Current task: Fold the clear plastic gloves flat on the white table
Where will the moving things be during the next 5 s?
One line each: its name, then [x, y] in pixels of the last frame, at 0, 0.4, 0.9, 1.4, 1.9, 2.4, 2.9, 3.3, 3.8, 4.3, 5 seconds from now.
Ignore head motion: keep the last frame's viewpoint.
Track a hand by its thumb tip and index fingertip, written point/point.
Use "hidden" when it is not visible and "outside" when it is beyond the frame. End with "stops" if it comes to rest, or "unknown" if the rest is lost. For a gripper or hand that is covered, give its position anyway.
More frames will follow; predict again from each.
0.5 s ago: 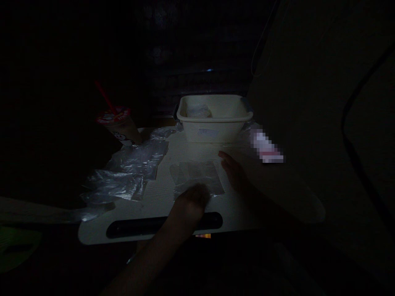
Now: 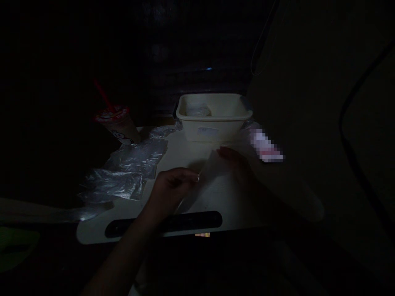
clear plastic glove: [204, 179] [200, 168] [196, 164] [197, 164] [197, 164] [199, 164] [201, 163] [202, 161] [205, 164] [197, 166] [200, 166]
left hand: [196, 178]/[198, 179] [185, 150]/[186, 151] [193, 157]/[196, 155] [191, 156]/[194, 154] [191, 156]/[195, 153] [189, 156]/[192, 154] [186, 161]/[188, 161] [179, 154]/[183, 153] [196, 170]/[197, 154] [196, 177]/[197, 160] [198, 174]/[196, 159]
right hand: [230, 151]/[217, 150] [223, 144]/[203, 156] [212, 154]/[208, 159] [214, 153]/[214, 158] [211, 152]/[210, 156] [213, 149]/[214, 158] [217, 152]/[215, 155] [217, 149]/[216, 151] [218, 151]/[212, 145] [195, 176]/[193, 157] [201, 170]/[206, 155]

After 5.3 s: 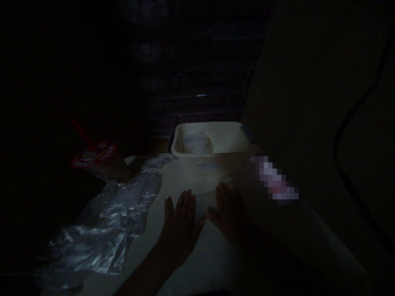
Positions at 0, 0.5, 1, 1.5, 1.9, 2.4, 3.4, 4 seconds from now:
clear plastic glove: [204, 207] [205, 207] [205, 207] [199, 225] [196, 204] [202, 206] [203, 208] [202, 215]
left hand: [202, 222]/[196, 198] [202, 222]/[196, 198] [190, 204]/[194, 194] [200, 211]/[205, 210] [189, 198]/[194, 195] [197, 202]/[201, 196] [194, 203]/[198, 198] [189, 209]/[195, 208]
right hand: [208, 210]/[214, 190] [215, 205]/[221, 188] [219, 191]/[218, 189] [211, 199]/[209, 199] [213, 185]/[210, 186] [205, 204]/[211, 210] [209, 204]/[211, 208] [212, 198]/[206, 196]

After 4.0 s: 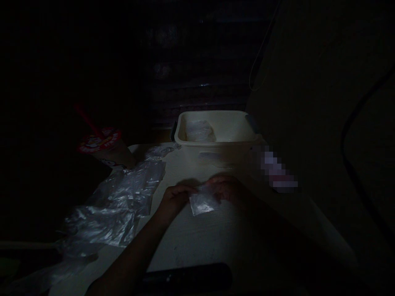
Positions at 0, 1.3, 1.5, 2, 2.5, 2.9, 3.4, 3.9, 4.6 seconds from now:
left hand: [191, 195]/[197, 194] [200, 208]/[200, 189] unknown
right hand: [212, 185]/[207, 184] [197, 220]/[197, 190] [196, 220]/[197, 190] [199, 213]/[197, 191] [210, 194]/[210, 194] [208, 192]/[206, 189] [222, 177]/[217, 175] unknown

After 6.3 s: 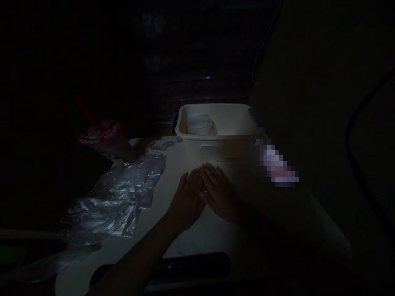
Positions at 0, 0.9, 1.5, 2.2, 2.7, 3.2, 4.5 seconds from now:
left hand: [205, 196]/[204, 174] [204, 198]/[204, 179] [204, 198]/[204, 179] [200, 195]/[201, 183] [198, 193]/[201, 194] [201, 193]/[202, 182] [182, 174]/[186, 171]
right hand: [201, 193]/[199, 173] [198, 197]/[200, 176] [198, 197]/[199, 176] [212, 178]/[203, 171] [211, 191]/[202, 180] [211, 186]/[208, 186] [211, 180]/[217, 187]

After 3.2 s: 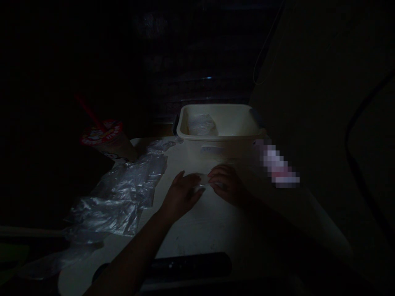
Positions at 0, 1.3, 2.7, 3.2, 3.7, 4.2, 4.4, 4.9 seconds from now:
clear plastic glove: [203, 183] [207, 183] [199, 125] stops
clear plastic glove: hidden hidden hidden hidden hidden [146, 181] [141, 198] [144, 202]
left hand: [202, 193]/[203, 182] [183, 174]/[187, 171] [188, 175]/[186, 160] [184, 176]/[186, 164] [130, 176]/[135, 173] [134, 179]/[142, 177] [104, 180]/[105, 168] [105, 197]/[111, 198]
right hand: [211, 186]/[208, 186] [211, 180]/[217, 187] [210, 114]/[211, 116] [206, 142]/[196, 138] [207, 173]/[199, 171] [207, 172]/[200, 170] [207, 172]/[200, 171] [192, 189]/[186, 181]

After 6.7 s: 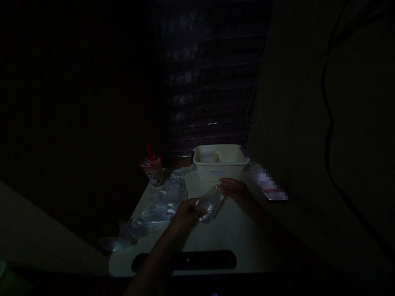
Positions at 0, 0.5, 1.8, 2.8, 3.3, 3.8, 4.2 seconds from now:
clear plastic glove: [209, 203] [210, 196] [224, 215] [230, 223] [231, 212] [224, 211] [220, 207]
left hand: [209, 211]/[205, 207] [193, 204]/[193, 211] [208, 210]/[207, 204] [199, 222]/[196, 237] [227, 244]/[224, 222] [231, 244]/[228, 223] [241, 258]/[236, 227]
right hand: [221, 190]/[220, 181] [234, 181]/[231, 180] [232, 188]/[229, 185] [245, 185]/[240, 184] [236, 224]/[235, 226] [253, 198]/[249, 200] [249, 202]/[240, 199]

